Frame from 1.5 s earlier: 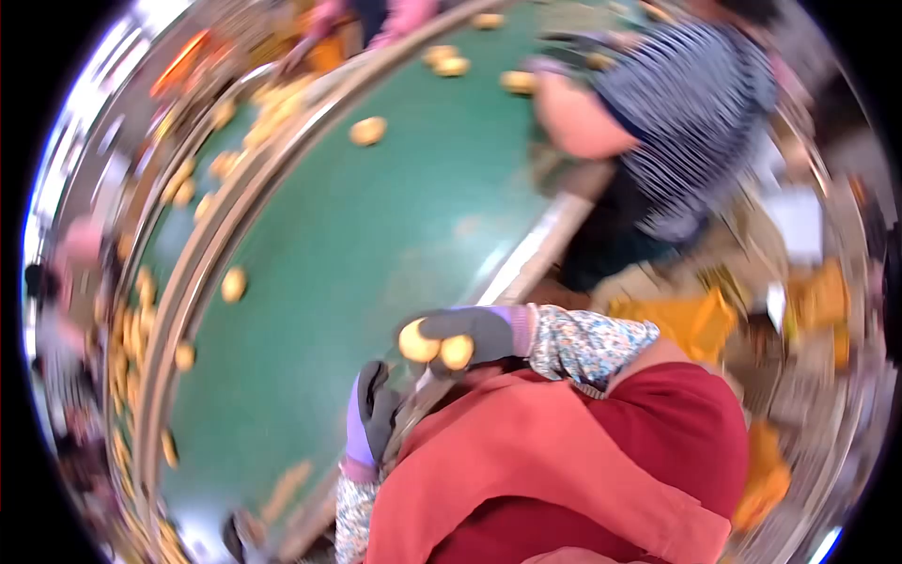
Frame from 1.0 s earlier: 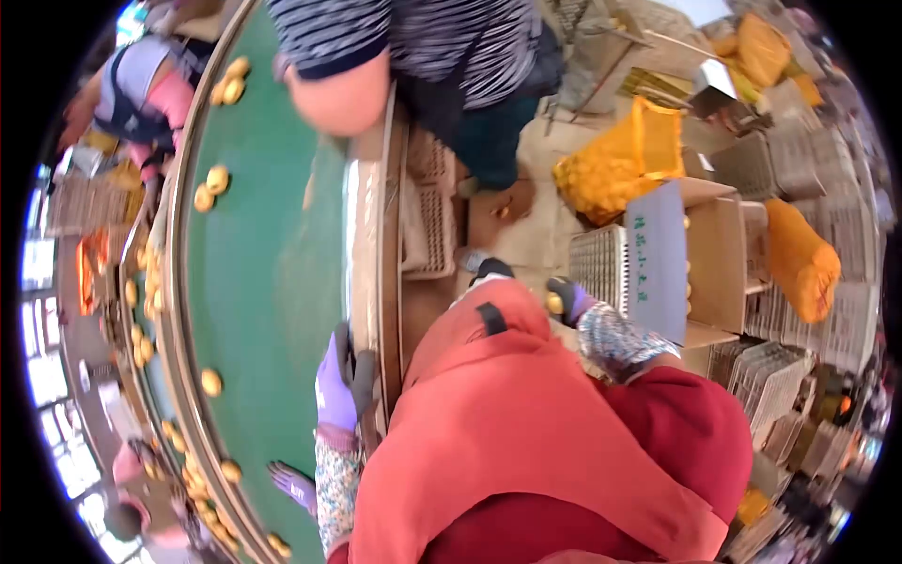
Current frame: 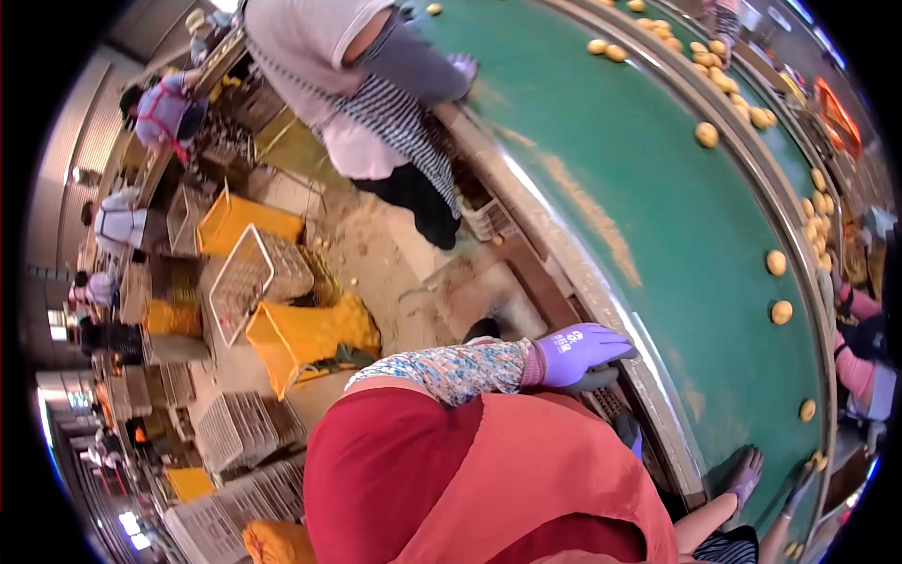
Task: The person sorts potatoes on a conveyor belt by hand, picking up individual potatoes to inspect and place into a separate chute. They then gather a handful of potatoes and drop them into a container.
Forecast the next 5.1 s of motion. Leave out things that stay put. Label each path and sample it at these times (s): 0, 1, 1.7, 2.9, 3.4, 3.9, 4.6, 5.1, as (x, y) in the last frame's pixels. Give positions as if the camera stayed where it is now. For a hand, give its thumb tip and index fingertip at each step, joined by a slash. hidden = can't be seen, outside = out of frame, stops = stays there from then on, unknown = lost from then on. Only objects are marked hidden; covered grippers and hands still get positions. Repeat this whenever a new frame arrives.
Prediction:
round yellow potato: hidden hidden hidden hidden hidden outside (452, 9) (402, 10)
small tan potato: hidden hidden hidden hidden (463, 12) (463, 12) (465, 15) (399, 14)
left hand: (614, 377)/(633, 354) (302, 98)/(304, 95) (352, 76)/(361, 74) (402, 129)/(410, 131) (382, 113)/(401, 123) (386, 18)/(392, 16) (385, 18)/(388, 18) (378, 14)/(382, 13)
right hand: (668, 418)/(664, 403) (527, 212)/(563, 198) (574, 222)/(589, 217) (526, 238)/(544, 231) (473, 166)/(487, 161) (397, 47)/(407, 47) (475, 2)/(493, 3) outside

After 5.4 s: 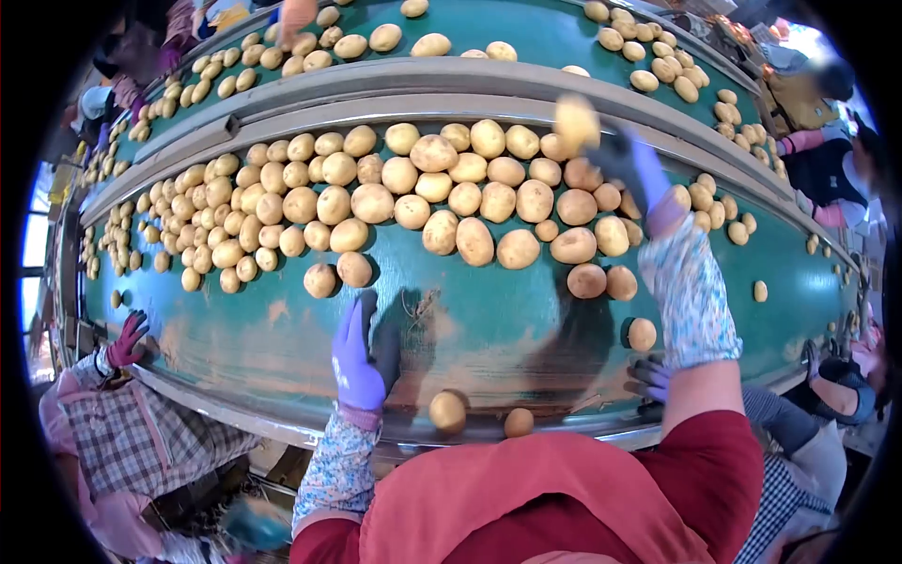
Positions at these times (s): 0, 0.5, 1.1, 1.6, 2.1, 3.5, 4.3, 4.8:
left hand: (387, 325)/(371, 298) (484, 298)/(479, 258) (404, 314)/(412, 269) (321, 429)/(337, 419) (240, 432)/(225, 405) (172, 381)/(167, 361) (144, 361)/(139, 343) (128, 358)/(123, 341)
right hand: (585, 142)/(585, 128) (541, 308)/(545, 293) outside/(458, 559) (442, 546)/(441, 522) (305, 440)/(295, 420) (196, 187)/(214, 181) (180, 202)/(190, 181) (173, 236)/(187, 212)

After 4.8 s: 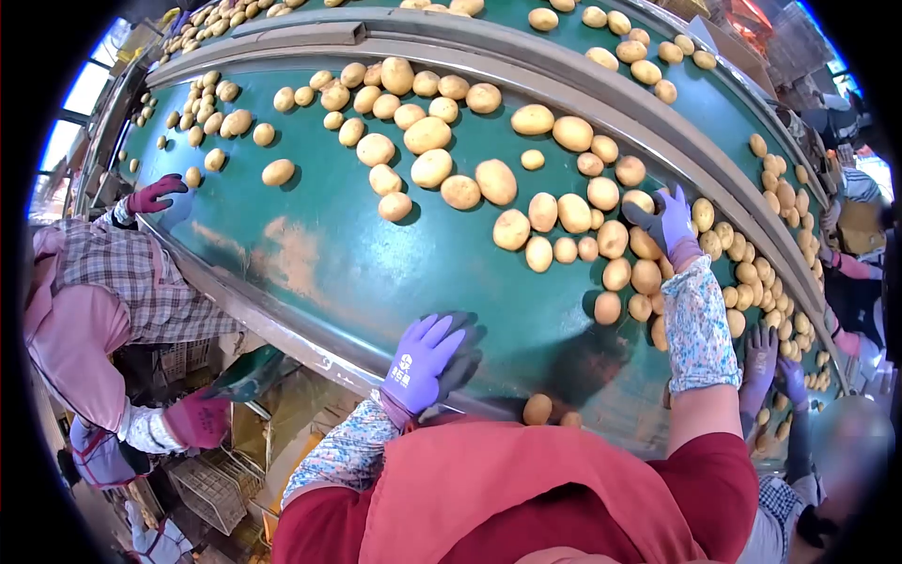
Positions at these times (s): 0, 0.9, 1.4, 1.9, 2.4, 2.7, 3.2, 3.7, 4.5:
large tan potato: (495, 180) (564, 57) hidden hidden hidden hidden hidden hidden hidden
round tan potato: (459, 192) (459, 192) (516, 66) hidden hidden hidden hidden hidden hidden
large yellow potato: (427, 135) (427, 135) (427, 135) (425, 30) hidden hidden hidden hidden hidden
large yellow potato: (397, 75) (397, 75) (397, 75) (397, 75) (402, 20) hidden hidden hidden hidden
round tan potato: hidden (242, 122) (242, 122) (242, 122) (242, 122) (242, 122) (242, 122) (238, 123) (234, 30)
left hand: (468, 360)/(473, 329) (356, 280)/(360, 247) (331, 252)/(338, 219) (263, 233)/(266, 207) (220, 211)/(221, 193) (213, 211)/(215, 189) (190, 207)/(194, 189) (174, 203)/(178, 183) (155, 185)/(157, 169)
right hand: (627, 215)/(648, 201) (569, 85)/(569, 88) (543, 83)/(538, 82) (404, 48)/(415, 53) (408, 40)/(405, 42) (355, 178)/(355, 152) (272, 199)/(269, 183) (228, 135)/(232, 115) (210, 73)/(226, 64)

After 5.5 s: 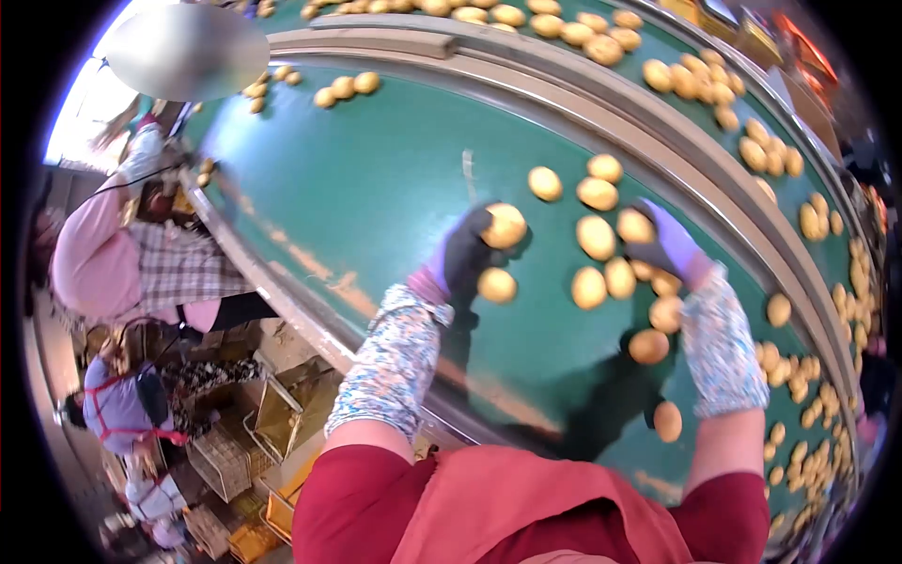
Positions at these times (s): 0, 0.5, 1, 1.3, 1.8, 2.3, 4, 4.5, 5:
oval yellow potato: (502, 224) (499, 248) hidden hidden hidden hidden hidden hidden hidden
oval tan potato: hidden hidden hidden hidden hidden hidden (324, 107) (340, 35) hidden
left hand: (492, 211)/(513, 206) (474, 221)/(498, 235) (360, 276)/(377, 254) (325, 352)/(358, 309) (282, 385)/(298, 346) (252, 365)/(261, 346) (257, 158)/(266, 131) (244, 188)/(250, 161) (226, 173)/(227, 154)
right hand: (632, 238)/(632, 199) (482, 260)/(485, 211) (665, 196)/(678, 185) (467, 303)/(486, 249) (366, 340)/(383, 298) (303, 394)/(315, 363) (386, 21)/(409, 15) (329, 41)/(340, 37) (297, 85)/(290, 72)

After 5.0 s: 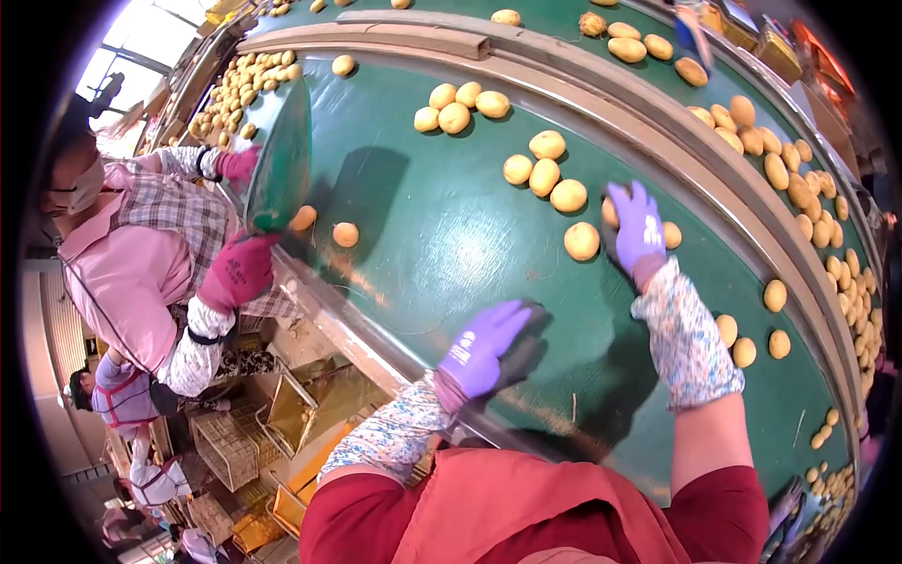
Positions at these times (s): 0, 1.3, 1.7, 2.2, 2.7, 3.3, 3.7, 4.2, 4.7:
large round potato: hidden hidden hidden hidden (421, 230) (411, 364) (377, 392) (294, 367) (301, 382)
oval yellow potato: hidden hidden hidden hidden (379, 192) (313, 334) stops
large pale potato: hidden hidden hidden hidden (349, 255) (307, 263) (284, 301) (293, 336) (298, 360)
left hand: (528, 344)/(535, 313) (431, 230)/(427, 192) (428, 300)/(441, 264) (362, 240)/(367, 214) (363, 264)/(364, 212) (289, 247)/(319, 254) (272, 285)/(292, 288) (289, 246)/(285, 227) (298, 299)/(301, 273)
right hand: (614, 217)/(610, 187) (555, 200)/(564, 173) (444, 173)/(454, 148) (437, 132)/(435, 128) (420, 215)/(431, 183) (403, 364)/(411, 330) (375, 377)/(386, 350) (289, 348)/(298, 323) (303, 376)/(303, 343)

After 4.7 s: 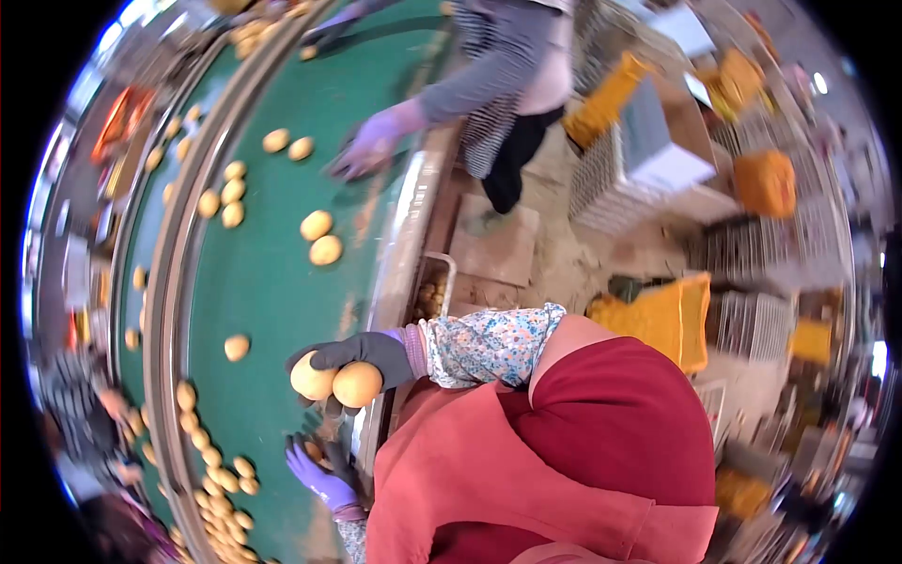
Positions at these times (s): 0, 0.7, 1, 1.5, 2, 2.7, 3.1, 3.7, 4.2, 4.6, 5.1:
large round potato: (357, 384) (651, 276) hidden hidden hidden hidden hidden hidden hidden hidden hidden
round yellow potato: hidden hidden hidden hidden (267, 550) (267, 550) (276, 551) (303, 552) (303, 552) hidden hidden
left hand: (329, 445)/(296, 436) (373, 420)/(360, 394) (360, 443)/(343, 421) (346, 523)/(325, 521) (338, 529)/(318, 526) outside outside outside outside outside outside
right hand: (320, 357)/(298, 371) (685, 267)/(668, 252) (575, 197)/(555, 199) (292, 383)/(273, 367) (245, 502)/(228, 494) (179, 456)/(181, 451) (279, 552)/(269, 556) (276, 540)/(274, 535) (248, 545)/(239, 538) (246, 557)/(241, 549) outside

